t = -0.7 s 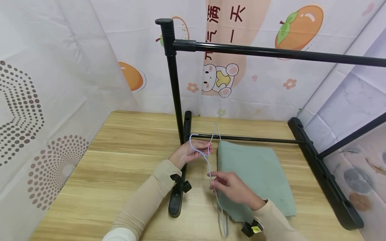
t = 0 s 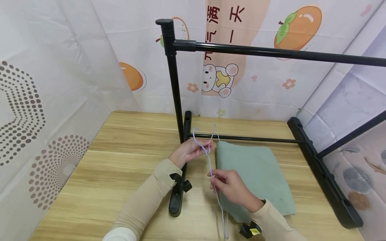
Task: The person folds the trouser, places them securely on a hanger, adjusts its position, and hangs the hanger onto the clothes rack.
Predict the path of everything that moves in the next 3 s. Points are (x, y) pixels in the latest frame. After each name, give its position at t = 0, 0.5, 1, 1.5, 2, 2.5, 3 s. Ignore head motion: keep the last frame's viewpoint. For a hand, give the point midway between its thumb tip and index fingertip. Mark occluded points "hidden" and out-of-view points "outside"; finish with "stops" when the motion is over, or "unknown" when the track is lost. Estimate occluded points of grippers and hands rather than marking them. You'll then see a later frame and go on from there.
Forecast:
light blue wire hanger: (209, 155) (214, 140) (232, 115) (252, 91) (266, 73) (275, 63) (271, 81)
folded green trousers: (255, 177) (242, 169) (229, 175) (230, 165) (243, 149) (252, 142) (250, 143)
left hand: (211, 143) (212, 132) (222, 110) (231, 87) (233, 75) (237, 75) (235, 88)
right hand: (207, 181) (212, 174) (231, 155) (258, 134) (282, 108) (297, 92) (291, 103)

